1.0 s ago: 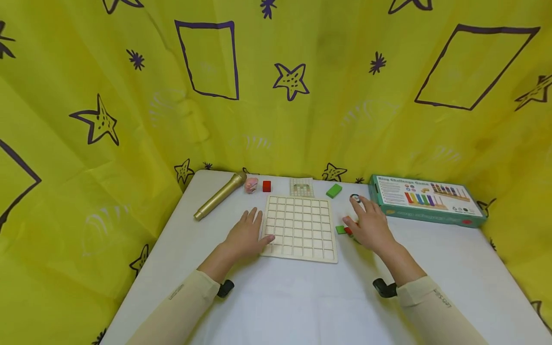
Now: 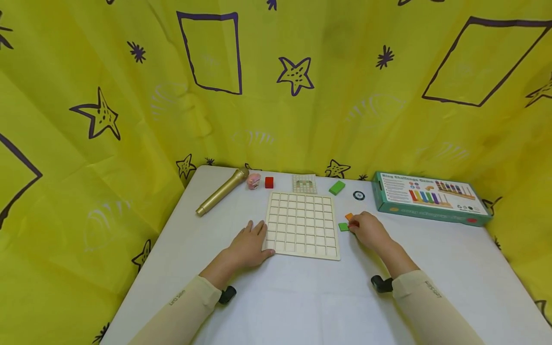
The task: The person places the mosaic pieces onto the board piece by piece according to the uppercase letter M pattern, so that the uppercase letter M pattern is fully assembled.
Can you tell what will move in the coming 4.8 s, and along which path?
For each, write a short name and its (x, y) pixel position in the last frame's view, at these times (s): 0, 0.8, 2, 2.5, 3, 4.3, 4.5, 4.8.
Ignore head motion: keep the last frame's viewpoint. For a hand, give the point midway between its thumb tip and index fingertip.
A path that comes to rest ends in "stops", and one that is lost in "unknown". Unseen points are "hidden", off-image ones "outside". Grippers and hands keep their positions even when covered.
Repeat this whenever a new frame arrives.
red quarter-circle mosaic piece: (352, 224) (335, 213) (290, 206) (284, 207) stops
right hand: (354, 229) (338, 216) (296, 206) (288, 209) (287, 211) (285, 212) (287, 212) (295, 212)

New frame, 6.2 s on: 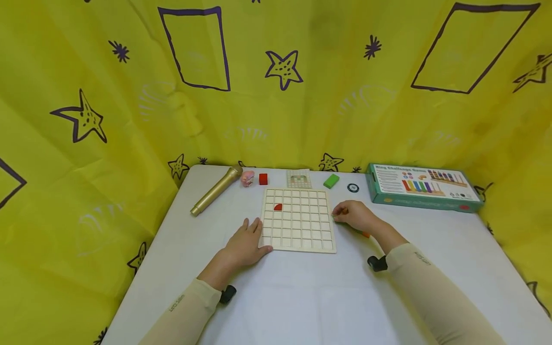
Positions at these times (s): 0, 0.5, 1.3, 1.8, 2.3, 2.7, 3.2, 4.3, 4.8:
green square mosaic piece: hidden (337, 219) (335, 216) (321, 209) (309, 204) (300, 204) (290, 206) (286, 207) (286, 208)
right hand: (337, 217) (340, 220) (338, 217) (323, 207) (312, 203) (303, 203) (295, 206) stops

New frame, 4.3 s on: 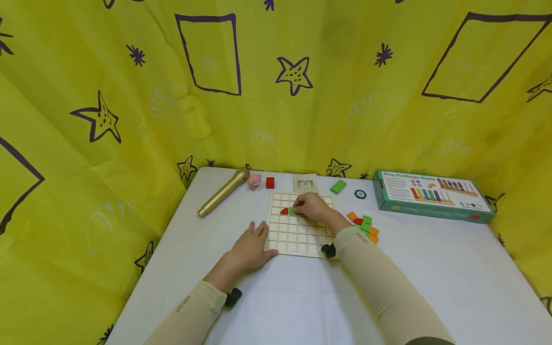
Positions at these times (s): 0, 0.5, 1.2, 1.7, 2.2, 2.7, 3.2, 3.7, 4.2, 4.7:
orange square mosaic piece: (352, 217) (352, 217) hidden hidden hidden hidden (351, 217) (351, 215) (349, 213) (340, 207)
right hand: (297, 211) (297, 211) (311, 210) (327, 212) (342, 213) (351, 216) (352, 216) (353, 215) (351, 215) (342, 207)

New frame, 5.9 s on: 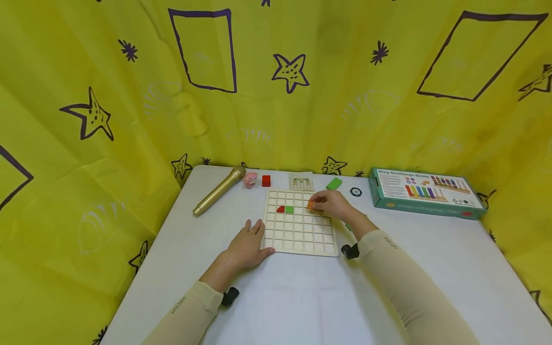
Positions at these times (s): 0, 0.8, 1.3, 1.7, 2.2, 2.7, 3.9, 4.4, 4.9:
orange square mosaic piece: (310, 205) (301, 209) stops
right hand: (315, 204) (306, 207) (303, 209) (302, 210) (303, 211) (303, 211) (327, 210) (343, 217) (353, 224)

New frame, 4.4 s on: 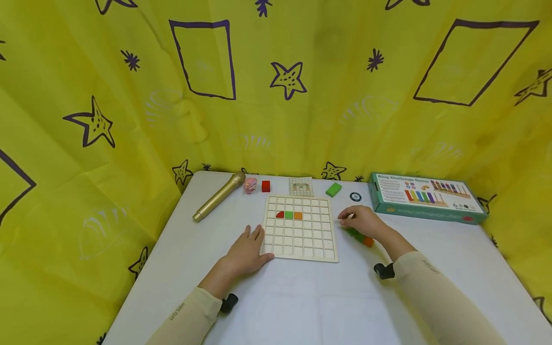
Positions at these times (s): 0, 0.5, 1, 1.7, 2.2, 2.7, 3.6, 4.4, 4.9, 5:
green square mosaic piece: (351, 231) (350, 230) (351, 231) (352, 232) (346, 228) (334, 220) (322, 212) (311, 214) stops
right hand: (343, 221) (352, 229) (353, 232) (354, 233) (351, 226) (340, 218) (328, 211) (315, 213) stops

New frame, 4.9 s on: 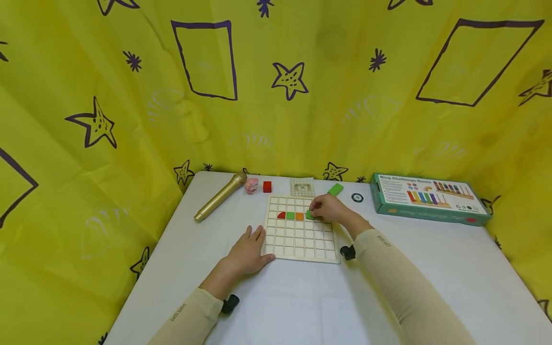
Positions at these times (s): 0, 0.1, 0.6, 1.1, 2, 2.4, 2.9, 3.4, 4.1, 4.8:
right hand: (314, 214) (314, 214) (313, 216) (312, 217) (321, 214) (334, 215) (348, 219) (356, 224) (357, 226) (356, 220)

